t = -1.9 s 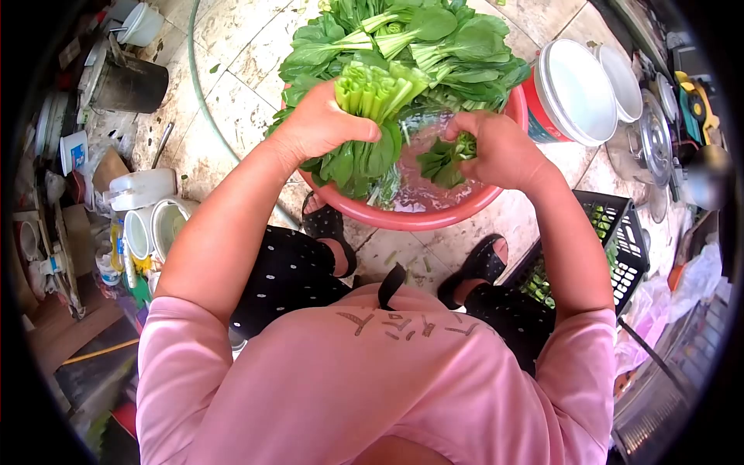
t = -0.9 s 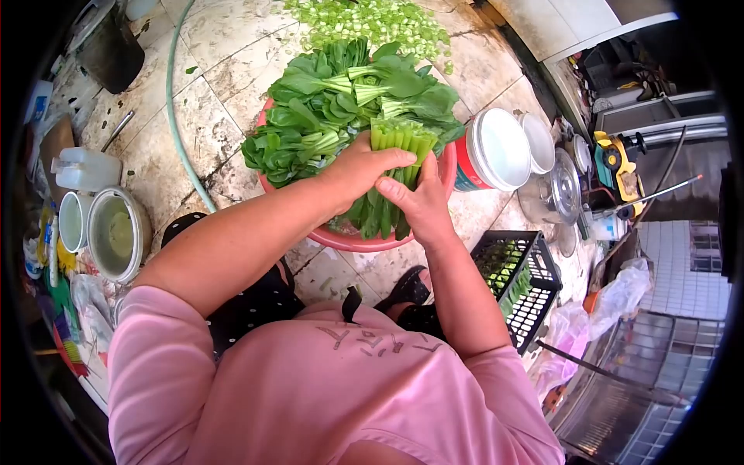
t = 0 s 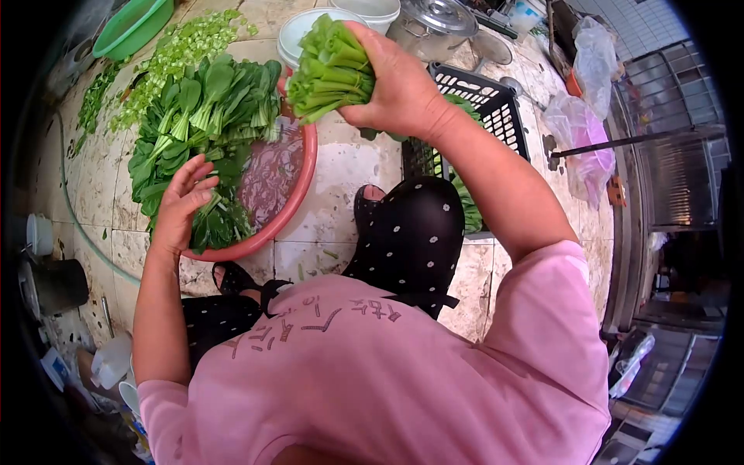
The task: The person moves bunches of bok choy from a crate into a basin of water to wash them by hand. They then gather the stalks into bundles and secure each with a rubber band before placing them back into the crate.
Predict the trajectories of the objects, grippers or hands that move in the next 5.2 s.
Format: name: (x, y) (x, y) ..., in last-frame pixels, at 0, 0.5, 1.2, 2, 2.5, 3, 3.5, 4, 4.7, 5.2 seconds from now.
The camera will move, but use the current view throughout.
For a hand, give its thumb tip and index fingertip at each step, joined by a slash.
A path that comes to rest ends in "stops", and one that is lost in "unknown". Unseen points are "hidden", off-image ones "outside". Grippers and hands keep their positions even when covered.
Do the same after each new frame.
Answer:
bunch of bok choy: (337, 76) (480, 201) (467, 186) hidden hidden hidden hidden hidden hidden hidden
bunch of bok choy: hidden hidden hidden hidden hidden hidden hidden (239, 186) (149, 176) (153, 185)
left hand: (206, 193)/(203, 157) (220, 217)/(215, 195) (210, 223)/(211, 203) (158, 208)/(153, 192) (187, 253)/(187, 246) (216, 287)/(221, 287) (215, 281)/(223, 280) (196, 206)/(188, 176) (151, 172)/(152, 172) (159, 179)/(159, 178)
right hand: (344, 104)/(338, 24) (482, 214)/(469, 174) (451, 225)/(444, 195) (236, 227)/(237, 213) (170, 169)/(176, 164) (215, 210)/(197, 192) (270, 200)/(266, 189) (247, 185)/(254, 172) (206, 202)/(218, 204) (245, 187)/(261, 184)

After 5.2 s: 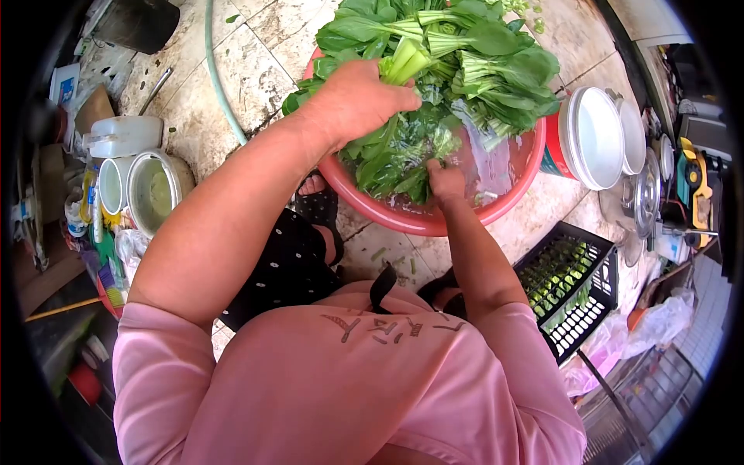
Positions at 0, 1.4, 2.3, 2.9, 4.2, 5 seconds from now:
bunch of bok choy: (393, 87) (402, 113) (404, 98) (369, 69) (385, 80) (433, 150)
left hand: (415, 100)/(406, 87) (424, 120)/(417, 103) (433, 109)/(430, 75) (402, 43)/(390, 29) (425, 76)/(411, 55) (456, 174)/(462, 140)
right hand: (429, 160)/(437, 167) (436, 186)/(442, 167) (494, 105)/(471, 109) (379, 133)/(391, 135) (455, 155)/(462, 160) (478, 138)/(469, 128)

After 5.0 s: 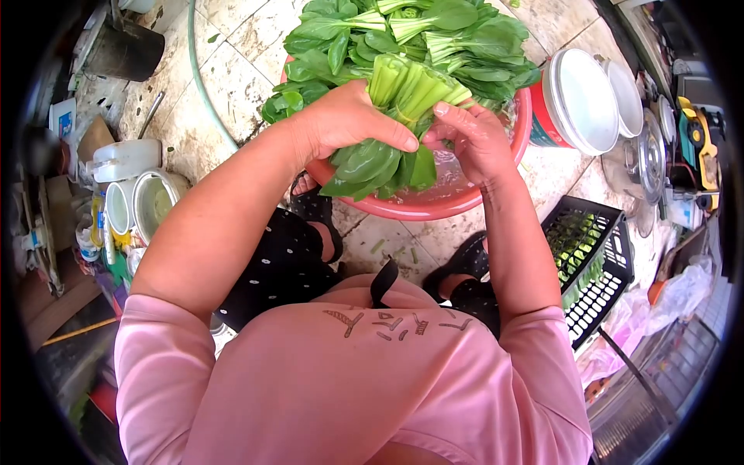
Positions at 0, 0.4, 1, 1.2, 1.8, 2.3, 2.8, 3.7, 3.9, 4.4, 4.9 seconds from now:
bunch of bok choy: (393, 126) (352, 73) (318, 54) (320, 57) (359, 74) (357, 85) (369, 102) (331, 105) (281, 114) (329, 103) (402, 148)
left hand: (414, 144)/(422, 111) (368, 83)/(366, 49) (340, 38)/(330, 13) (348, 43)/(338, 16) (393, 81)/(385, 44) (388, 87)/(393, 47) (366, 113)/(392, 60) (322, 108)/(350, 52) (234, 119)/(318, 53) (346, 99)/(357, 55) (418, 163)/(435, 113)
right hand: (437, 106)/(431, 100) (433, 120)/(431, 115) (378, 167)/(385, 165) (416, 160)/(427, 165) (424, 100)/(446, 73) (389, 151)/(419, 82) (422, 125)/(435, 94) (430, 86)/(426, 80) (379, 47)/(379, 51) (310, 133)/(363, 55) (362, 172)/(395, 105)

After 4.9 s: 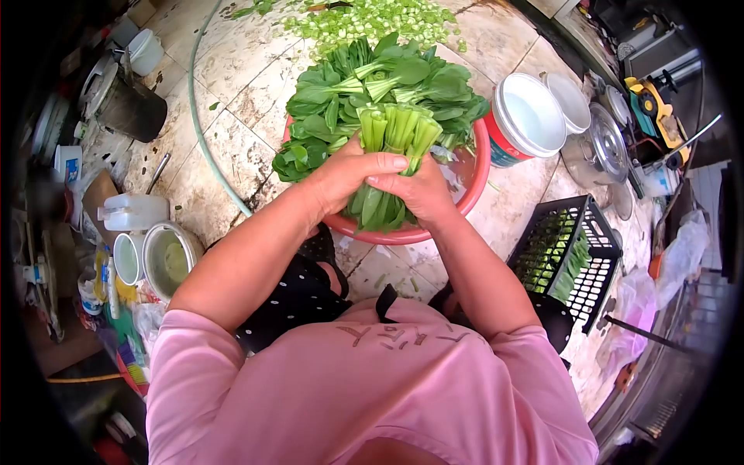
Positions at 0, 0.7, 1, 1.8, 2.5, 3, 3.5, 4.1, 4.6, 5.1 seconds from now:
bunch of bok choy: (391, 160) (561, 186) (605, 277) (533, 321) (561, 286) hidden hidden hidden hidden hidden
bunch of bok choy: hidden hidden hidden hidden hidden hidden hidden (410, 190) (410, 178) (406, 173)
left hand: (403, 161)/(408, 136) (532, 250)/(549, 184) (457, 202)/(466, 162) (411, 223)/(408, 200) (373, 123)/(365, 108) (332, 140)/(331, 116) (316, 136)/(315, 110) (336, 145)/(335, 119) (335, 150)/(335, 127) (362, 161)/(358, 142)
right hand: (368, 178)/(382, 136) (543, 225)/(591, 162) (598, 298)/(625, 267) (526, 340)/(537, 305) (564, 292)/(563, 277) (376, 158)/(400, 140) (368, 171)/(386, 167) (421, 191)/(427, 175) (403, 174)/(412, 163) (407, 182)/(405, 160)

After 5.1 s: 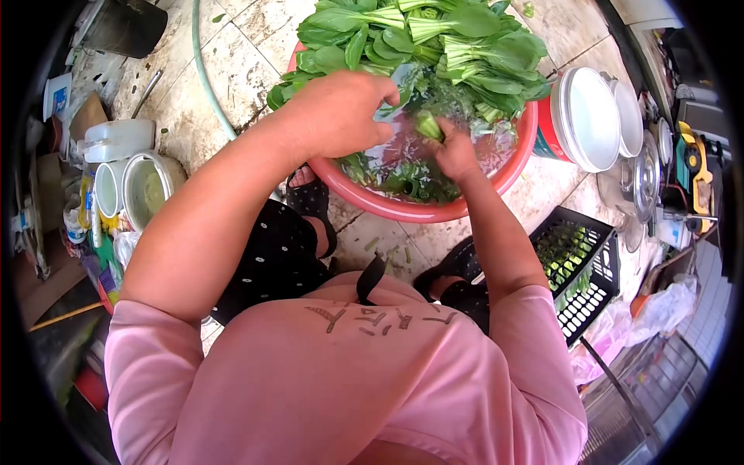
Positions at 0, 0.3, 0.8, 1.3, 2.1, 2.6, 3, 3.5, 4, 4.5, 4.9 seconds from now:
bunch of bok choy: (432, 137) (435, 117) (425, 110) (394, 100) (398, 99) (393, 99) (409, 124) (392, 119) (397, 124) (400, 134) (397, 137)
left hand: (383, 130)/(384, 100) (445, 129)/(420, 88) (433, 78)/(436, 84) (425, 81)/(415, 71) (414, 86)/(420, 74) (402, 88)/(416, 65) (423, 118)/(431, 95) (421, 120)/(444, 78) (405, 98)/(452, 75) (412, 108)/(446, 107) (427, 124)/(436, 107)
right hand: (430, 148)/(435, 122) (440, 101)/(432, 82) (438, 161)/(441, 142) (445, 148)/(453, 137) (453, 137)/(475, 136) (436, 135)/(456, 119) (424, 102)/(454, 72) (489, 96)/(491, 70) (466, 111)/(453, 87) (470, 107)/(475, 86) (461, 115)/(465, 79)

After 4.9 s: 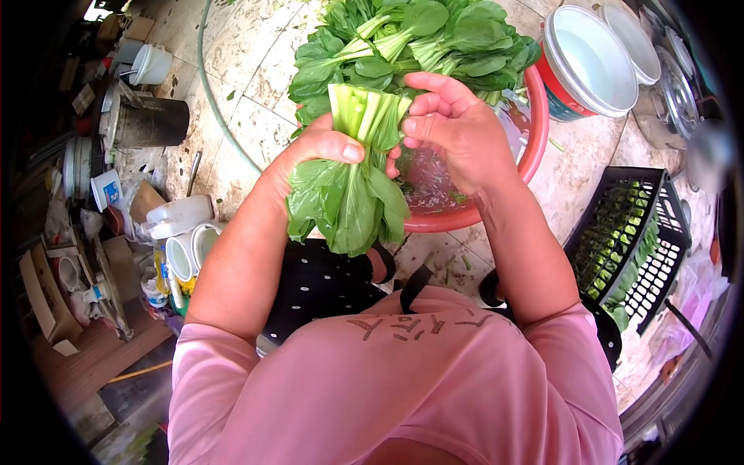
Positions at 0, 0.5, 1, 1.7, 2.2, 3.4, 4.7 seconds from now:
bunch of bok choy: (355, 165) (313, 145) (298, 146) (354, 154) (297, 129) (316, 128) (647, 182)
left hand: (358, 148)/(394, 121) (317, 128)/(345, 88) (307, 134)/(321, 96) (372, 159)/(376, 112) (301, 97)/(295, 75) (343, 125)/(326, 85) (386, 154)/(375, 73)
right hand: (407, 121)/(407, 84) (541, 137)/(555, 125) (408, 134)/(426, 140) (378, 147)/(392, 131) (382, 176)/(393, 168) (415, 164)/(421, 150) (622, 216)/(676, 149)

